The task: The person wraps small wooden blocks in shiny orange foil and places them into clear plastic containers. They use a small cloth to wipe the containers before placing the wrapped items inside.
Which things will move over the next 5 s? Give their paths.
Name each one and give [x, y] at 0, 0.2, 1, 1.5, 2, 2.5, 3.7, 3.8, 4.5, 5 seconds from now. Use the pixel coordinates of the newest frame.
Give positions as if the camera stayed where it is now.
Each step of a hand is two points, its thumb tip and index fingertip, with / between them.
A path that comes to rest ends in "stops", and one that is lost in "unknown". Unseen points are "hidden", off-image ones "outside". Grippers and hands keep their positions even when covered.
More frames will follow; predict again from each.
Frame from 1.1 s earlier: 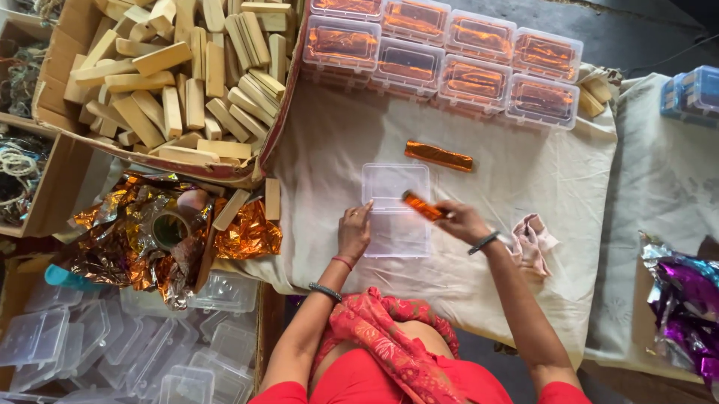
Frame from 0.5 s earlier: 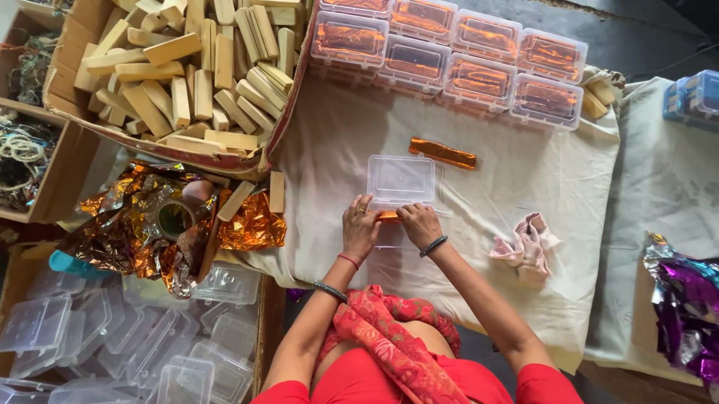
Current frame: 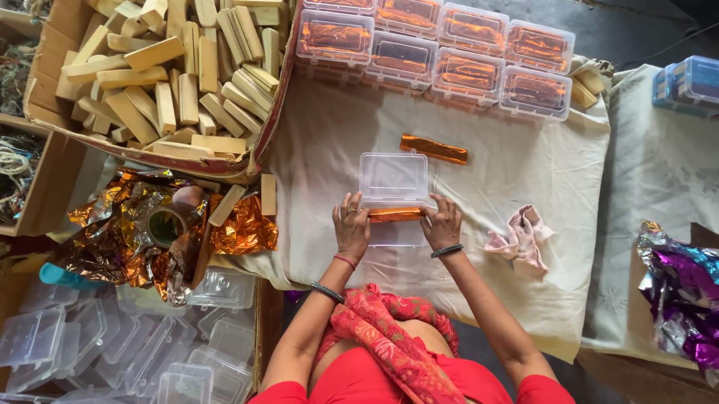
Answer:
orange foil-wrapped block: [394, 213] [396, 208] [396, 208] [399, 203] [399, 203] [399, 203] [399, 203] [399, 203] [406, 203] [428, 198]
orange foil-wrapped block: [434, 149] [434, 149] [434, 149] [429, 146] [439, 152] [410, 216] [403, 219] [403, 221] [401, 221] [420, 217]
clear plastic hinged container: [394, 200] [395, 199] [396, 199] [395, 198] [394, 198] [405, 194] [407, 193] [407, 195] [407, 193] [429, 189]
left hand: [369, 219]/[368, 211] [369, 209]/[370, 205] [369, 217]/[371, 206] [363, 216]/[358, 197] [362, 215]/[358, 196] [370, 203]/[366, 187] [379, 219]/[378, 209] [379, 219]/[379, 209] [370, 214]/[372, 200] [388, 198]/[389, 192]
right hand: [421, 219]/[420, 207] [422, 214]/[420, 204] [421, 216]/[419, 207] [440, 156]/[441, 141] [445, 170]/[454, 157] [423, 226]/[420, 210] [425, 229]/[425, 220] [424, 228]/[425, 222] [429, 228]/[435, 217] [480, 170]/[467, 167]

